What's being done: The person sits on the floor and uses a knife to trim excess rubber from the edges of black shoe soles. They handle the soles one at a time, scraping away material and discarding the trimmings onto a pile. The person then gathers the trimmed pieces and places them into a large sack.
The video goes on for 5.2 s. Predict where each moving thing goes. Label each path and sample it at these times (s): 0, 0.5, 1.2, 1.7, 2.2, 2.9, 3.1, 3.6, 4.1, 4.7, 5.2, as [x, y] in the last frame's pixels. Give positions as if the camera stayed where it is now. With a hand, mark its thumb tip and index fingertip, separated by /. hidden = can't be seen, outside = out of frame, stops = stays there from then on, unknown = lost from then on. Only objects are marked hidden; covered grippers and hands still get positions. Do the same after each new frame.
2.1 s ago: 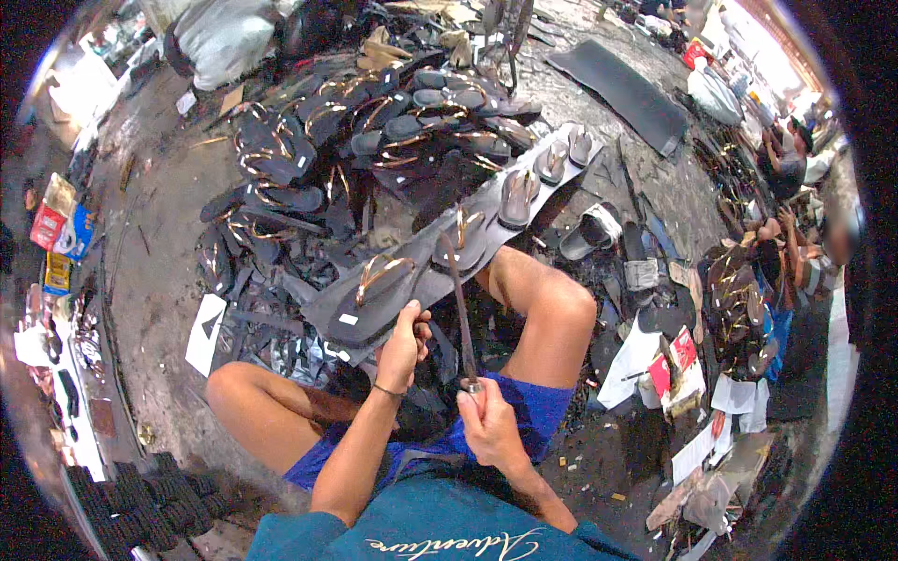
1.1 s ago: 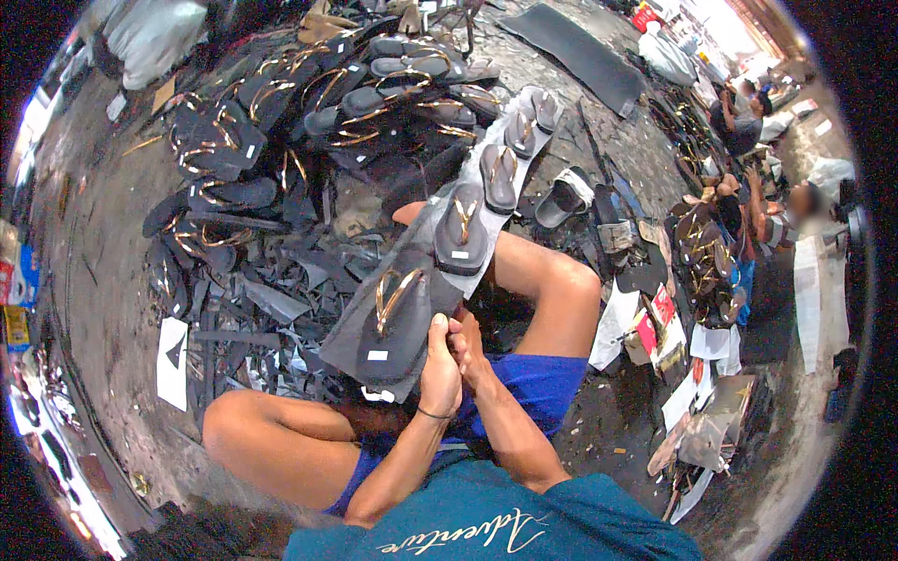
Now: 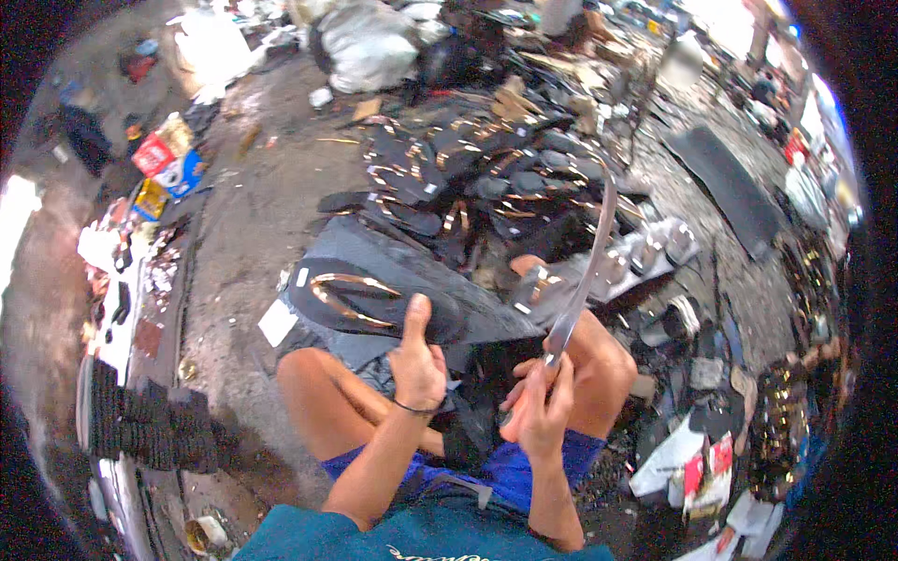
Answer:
long knife with orange handle: [578, 297] [492, 352] [469, 380] [460, 447] [436, 467] [363, 380] [359, 332] [452, 341] [392, 447] [358, 385] [413, 476]
black sandal with gold straps: [372, 302] [417, 326] [391, 346] [378, 374] [369, 393] [366, 397] [365, 395] [411, 436] [346, 447] [359, 452] [346, 463]
left hand: [424, 300]/[429, 298] [446, 324]/[455, 324] [431, 382]/[435, 372] [384, 381]/[403, 373] [371, 416]/[394, 406] [361, 411]/[389, 421] [356, 412]/[383, 421] [393, 461]/[401, 433] [307, 372]/[314, 365] [350, 403]/[341, 376] [351, 456]/[362, 416]
right hand: [533, 370]/[537, 352] [492, 421]/[507, 406] [463, 395]/[473, 379] [499, 495]/[504, 476] [481, 509]/[482, 489] [422, 430]/[423, 422] [398, 386]/[401, 376] [432, 407]/[444, 415] [459, 500]/[455, 475] [419, 427]/[418, 407] [484, 497]/[480, 476]

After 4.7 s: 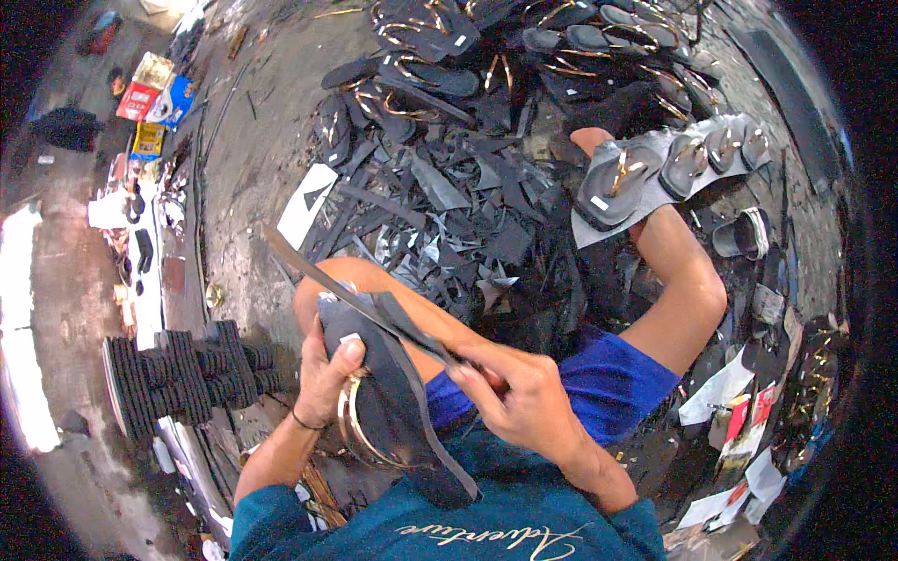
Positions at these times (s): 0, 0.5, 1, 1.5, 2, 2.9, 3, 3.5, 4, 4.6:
long knife with orange handle: [376, 316] [453, 415] [397, 405] [424, 279] [497, 371] [445, 384] [427, 373] [383, 270] [430, 362] [414, 393]
black sandal with gold straps: [386, 400] [368, 423] [417, 442] [406, 379] [409, 327] [397, 363] [396, 367] [406, 375] [368, 409] [391, 428]
left hand: [368, 343]/[356, 297] [373, 419]/[385, 354] [436, 462]/[451, 430] [407, 410]/[435, 388] [394, 317]/[422, 303] [391, 378]/[413, 364] [394, 385]/[411, 371] [415, 405]/[401, 371] [339, 338]/[361, 329] [405, 399]/[410, 381]
right hand: [458, 365]/[456, 337] [533, 442]/[531, 417] [492, 446]/[487, 413] [496, 392]/[493, 332] [543, 432]/[555, 405] [504, 435]/[504, 408] [490, 421]/[488, 395] [415, 304]/[419, 299] [502, 417]/[504, 387] [506, 429]/[504, 392]

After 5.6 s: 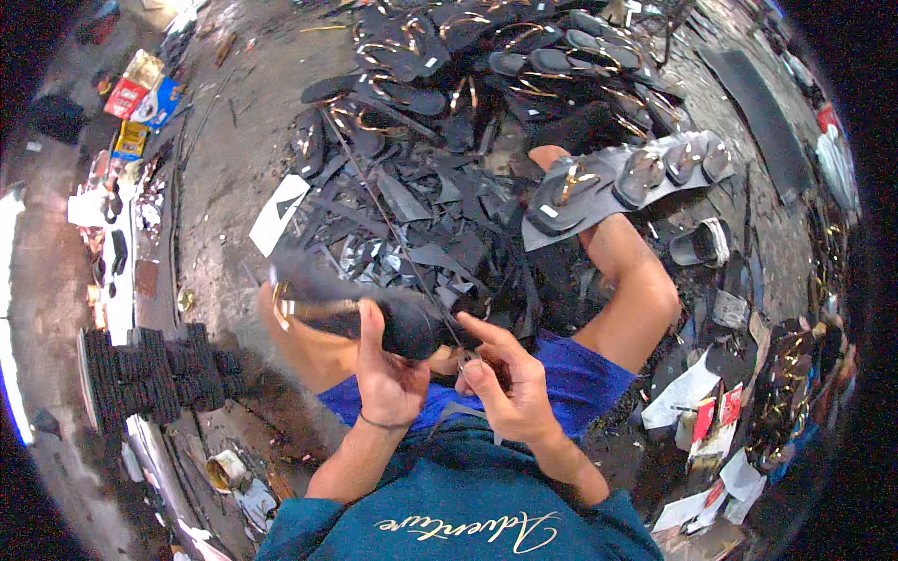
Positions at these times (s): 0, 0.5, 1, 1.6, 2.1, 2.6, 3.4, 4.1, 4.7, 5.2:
long knife with orange handle: [414, 266] [438, 358] [443, 282] [623, 295] [568, 265] [531, 287] [462, 325] [422, 360] [387, 320] [387, 336]
grey rubber strip with attached sandals: [631, 180] [631, 180] [631, 180] [621, 197] [597, 217] [610, 221] [624, 182] stops
black sandal with gold straps: [354, 306] [369, 314] [386, 327] hidden hidden hidden hidden hidden hidden hidden
black sandal with gold straps: [568, 194] [568, 194] [568, 194] [564, 211] [519, 259] [545, 274] [360, 276] [357, 308] [365, 330] [365, 333]
black sandal with gold straps: [638, 175] [638, 175] [638, 175] [637, 186] [601, 210] [612, 218] [577, 199] stops
left hand: [363, 312]/[397, 298] [379, 324]/[399, 314] [399, 336]/[410, 321] [545, 232]/[546, 227] [499, 289]/[504, 295] [534, 313]/[541, 311] [380, 320]/[388, 306] [377, 361]/[389, 345] [348, 346]/[376, 332] [359, 348]/[376, 346]
right hand: [468, 363]/[467, 324] [489, 419]/[501, 395] [484, 353]/[486, 332] [580, 355]/[587, 335] [545, 322]/[552, 325] [564, 281]/[565, 276] [514, 386]/[515, 358] [476, 418]/[477, 391] [446, 392]/[440, 373] [449, 389]/[447, 365]

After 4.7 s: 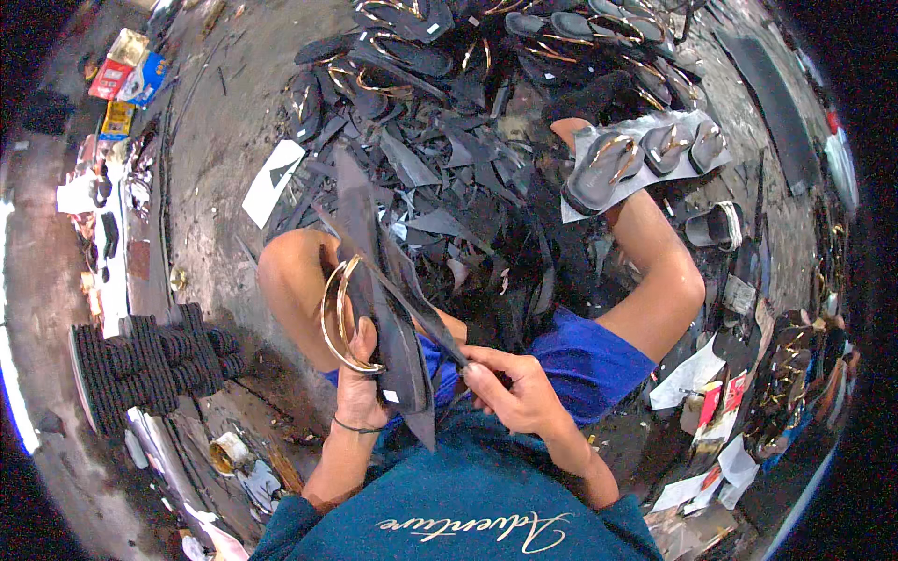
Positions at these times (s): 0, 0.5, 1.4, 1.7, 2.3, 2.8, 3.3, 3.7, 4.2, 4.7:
long knife with orange handle: [400, 299] [399, 315] [467, 173] [531, 185] [425, 372] [369, 359] [418, 242] [452, 306] [434, 352] [378, 300]
black sandal with gold straps: [376, 311] [376, 313] [444, 329] [342, 309] [356, 396] [396, 436] [384, 303] [405, 272] [376, 310] [376, 317]
left hand: [356, 329]/[387, 312] [369, 331]/[386, 327] [381, 314]/[392, 281] [326, 241]/[333, 219] [352, 378]/[361, 350] [406, 420]/[421, 380] [370, 302]/[415, 279] [388, 260]/[422, 248] [378, 321]/[399, 311] [373, 331]/[407, 346]
right hand: [466, 378]/[458, 356] [467, 373]/[465, 347] [445, 276]/[463, 274] [547, 303]/[560, 266] [505, 419]/[508, 387] [479, 389]/[467, 361] [482, 352]/[494, 302] [522, 399]/[536, 372] [513, 431]/[513, 404] [460, 378]/[454, 335]

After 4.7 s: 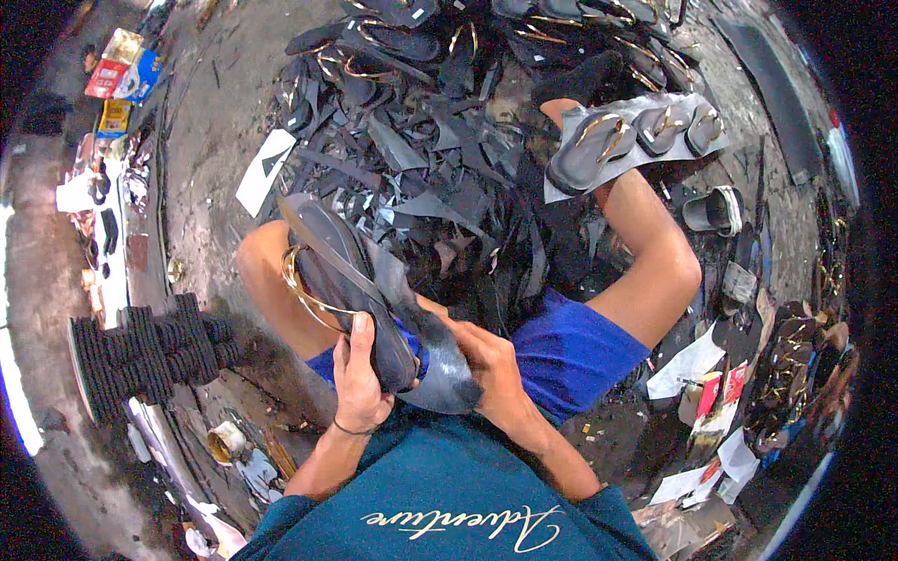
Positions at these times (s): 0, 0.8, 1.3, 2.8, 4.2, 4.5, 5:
long knife with orange handle: [358, 280] [375, 271] [354, 334] [562, 163] [355, 311] [349, 281] [633, 231]
black sandal with gold straps: [348, 295] [323, 337] [346, 381] [308, 174] [334, 310] [341, 318] hidden
left hand: [351, 311]/[388, 327] [260, 256]/[284, 243] [284, 296]/[298, 277] [248, 262]/[248, 228] [352, 364]/[363, 337] [358, 377]/[366, 348] [564, 153]/[563, 161]
right hand: [443, 361]/[435, 316] [468, 338]/[468, 299] [437, 385]/[436, 354] [572, 278]/[559, 248] [421, 360]/[420, 336] [406, 326]/[407, 301] [589, 297]/[602, 273]

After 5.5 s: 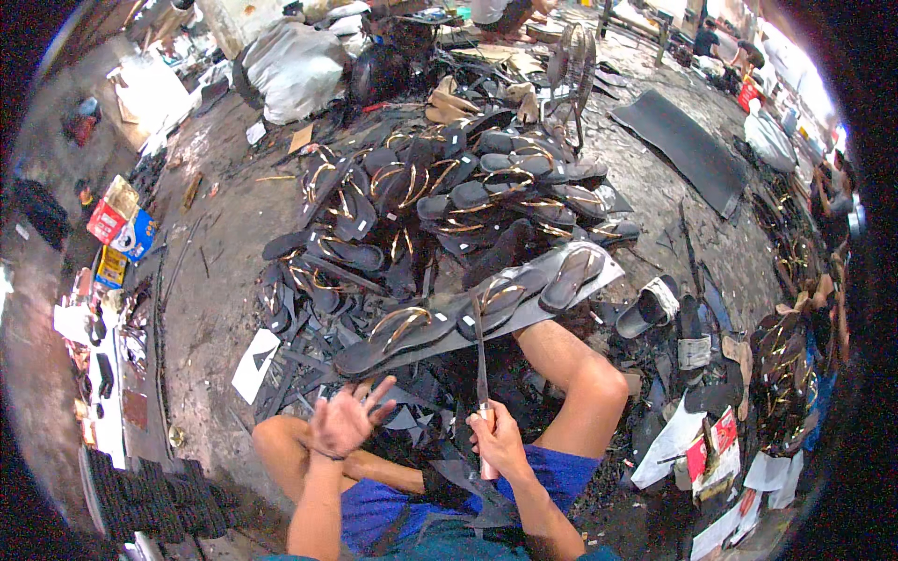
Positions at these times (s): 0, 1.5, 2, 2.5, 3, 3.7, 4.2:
long knife with orange handle: [481, 379] hidden [448, 264] [471, 293] [404, 440] [366, 468] [321, 368]
black sandal with gold straps: [397, 337] [413, 364] [412, 412] [393, 398] [323, 423] [329, 447] [335, 448]
left hand: [340, 394]/[360, 372] [452, 377]/[461, 397] [341, 446]/[371, 424] [407, 424]/[406, 412] [324, 436]/[346, 433] [333, 461]/[358, 466] [340, 467]/[364, 473]
right hand: [474, 416]/[482, 403] [455, 355]/[454, 354] [438, 358]/[442, 340] [443, 377]/[427, 374] [454, 496]/[453, 471] [409, 499]/[405, 479] [362, 395]/[363, 386]

